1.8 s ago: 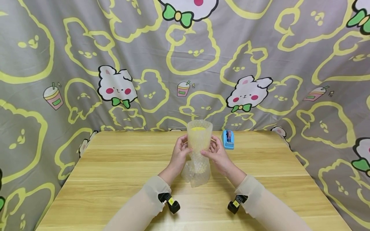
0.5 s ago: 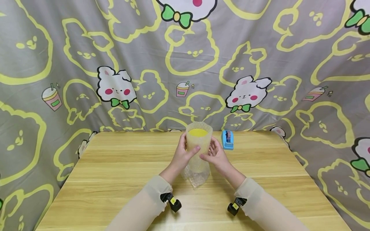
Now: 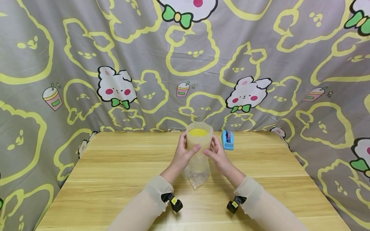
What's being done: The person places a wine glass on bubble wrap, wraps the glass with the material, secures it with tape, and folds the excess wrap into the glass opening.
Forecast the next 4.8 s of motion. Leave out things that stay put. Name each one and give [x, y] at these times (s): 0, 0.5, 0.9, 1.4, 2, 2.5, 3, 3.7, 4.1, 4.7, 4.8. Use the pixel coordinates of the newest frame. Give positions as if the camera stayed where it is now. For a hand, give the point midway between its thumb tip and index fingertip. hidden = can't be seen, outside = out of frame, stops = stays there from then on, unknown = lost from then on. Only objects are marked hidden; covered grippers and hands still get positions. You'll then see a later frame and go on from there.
right hand: [206, 142] [203, 136] [203, 135] [204, 134] [204, 133] [203, 134] stops

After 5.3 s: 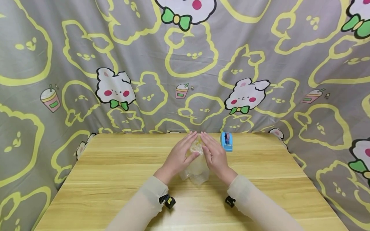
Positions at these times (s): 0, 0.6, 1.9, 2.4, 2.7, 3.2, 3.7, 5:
left hand: [198, 144] [199, 148] [198, 150] [198, 152] [197, 152] [197, 152] [196, 153] [194, 146]
right hand: [202, 141] [204, 149] [203, 150] [203, 152] [202, 152] [204, 152] [205, 152] [203, 154]

